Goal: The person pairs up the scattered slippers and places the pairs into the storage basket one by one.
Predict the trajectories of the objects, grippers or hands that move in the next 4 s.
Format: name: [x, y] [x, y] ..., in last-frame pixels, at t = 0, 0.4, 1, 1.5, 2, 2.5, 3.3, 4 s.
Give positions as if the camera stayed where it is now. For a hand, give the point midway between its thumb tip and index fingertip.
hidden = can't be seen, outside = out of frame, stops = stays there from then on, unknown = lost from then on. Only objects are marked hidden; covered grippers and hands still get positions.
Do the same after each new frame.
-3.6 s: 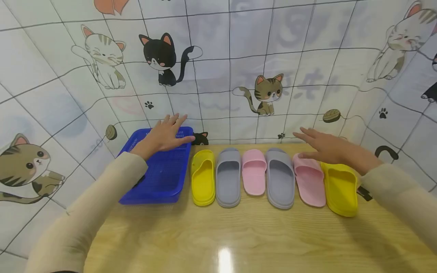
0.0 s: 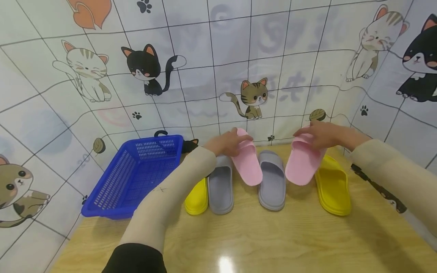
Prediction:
pink slipper: [246, 158] [240, 149] [231, 142] stops
pink slipper: [305, 159] [295, 142] [277, 136] [268, 141] [262, 146] [255, 146] [247, 141] [247, 141]
left hand: [249, 147] [235, 136] [221, 134] [225, 136] [232, 138] [237, 139] [230, 139] [230, 140]
right hand: [302, 142] [303, 126] [286, 124] [278, 131] [268, 137] [259, 137] [253, 140] [247, 140]

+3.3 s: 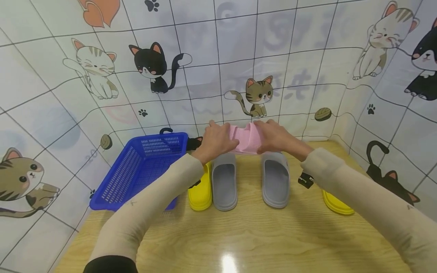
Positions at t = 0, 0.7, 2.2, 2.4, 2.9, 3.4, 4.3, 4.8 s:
pink slipper: [236, 139] [237, 140] [222, 130] [223, 130] [211, 131] [199, 129] [178, 130] [169, 130]
pink slipper: [252, 139] [252, 139] [243, 135] [244, 135] [232, 136] [220, 133] [197, 133] [187, 132]
blue plastic basket: [144, 172] [144, 172] [144, 172] [144, 172] [144, 172] [147, 174] [151, 174] [154, 174]
left hand: [235, 136] [235, 138] [211, 123] [186, 126] [131, 157] [120, 177] [122, 177] [126, 177]
right hand: [258, 138] [252, 138] [250, 133] [249, 133] [238, 134] [228, 131] [204, 130] [196, 131]

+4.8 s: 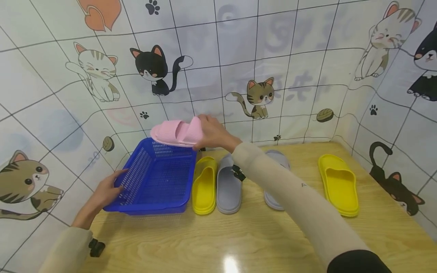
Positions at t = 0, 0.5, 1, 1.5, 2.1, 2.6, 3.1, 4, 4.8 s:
pink slipper: [170, 132] [162, 138] [158, 142] [157, 146] [164, 154] [164, 158] stops
pink slipper: [188, 133] [180, 138] [176, 142] [173, 145] [175, 150] [176, 153] [177, 151] stops
right hand: [197, 133] [188, 137] [182, 141] [180, 144] [182, 149] [182, 149] [188, 150] [193, 140] [251, 143]

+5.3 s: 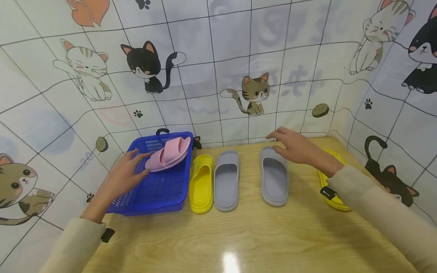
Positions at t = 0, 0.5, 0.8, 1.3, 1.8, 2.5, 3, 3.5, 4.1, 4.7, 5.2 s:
gray slipper: [226, 181] [226, 181] [226, 181] [226, 181] [225, 181] [237, 189] [237, 189] [240, 175] [231, 155] [226, 150] [222, 153]
gray slipper: [274, 177] [274, 177] [274, 177] [274, 177] [274, 177] [272, 180] [275, 178] [285, 162] [285, 142] [270, 145] [262, 149]
left hand: [151, 162] [187, 157] [205, 161] [231, 164] [233, 167] [235, 177] [234, 176] [235, 165] [222, 149] [218, 147] [221, 150]
right hand: [272, 143] [298, 146] [300, 152] [278, 156] [275, 162] [281, 168] [285, 170] [297, 155] [302, 139] [286, 139] [276, 144]

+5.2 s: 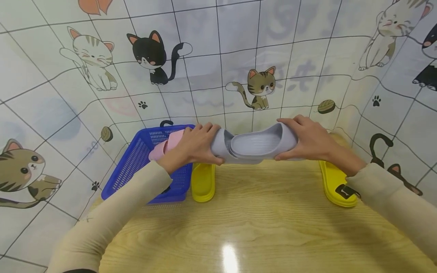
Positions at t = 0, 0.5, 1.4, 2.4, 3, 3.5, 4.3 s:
gray slipper: [268, 143] [264, 143] [260, 145] [257, 148] [255, 152] [252, 152] [249, 150]
left hand: [225, 144] [227, 146] [234, 147] [242, 150] [236, 151] [234, 151] [153, 159]
right hand: [281, 139] [275, 140] [268, 142] [257, 145] [259, 150] [257, 150] [258, 146]

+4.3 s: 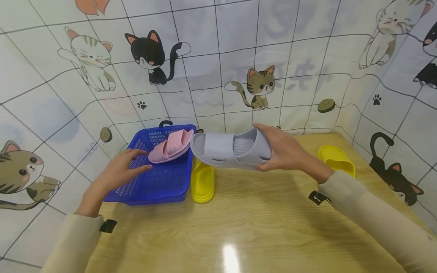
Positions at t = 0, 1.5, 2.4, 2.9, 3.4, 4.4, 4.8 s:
gray slipper: [221, 149] [199, 154] [181, 157] [175, 159] [170, 161] [165, 163] [161, 164]
gray slipper: [249, 150] [227, 153] [206, 153] [198, 151] [193, 151] [187, 152] [184, 151]
left hand: [152, 160] [124, 172] stops
right hand: [258, 146] [236, 149] [212, 149] [206, 148] [200, 148] [197, 150] [194, 149]

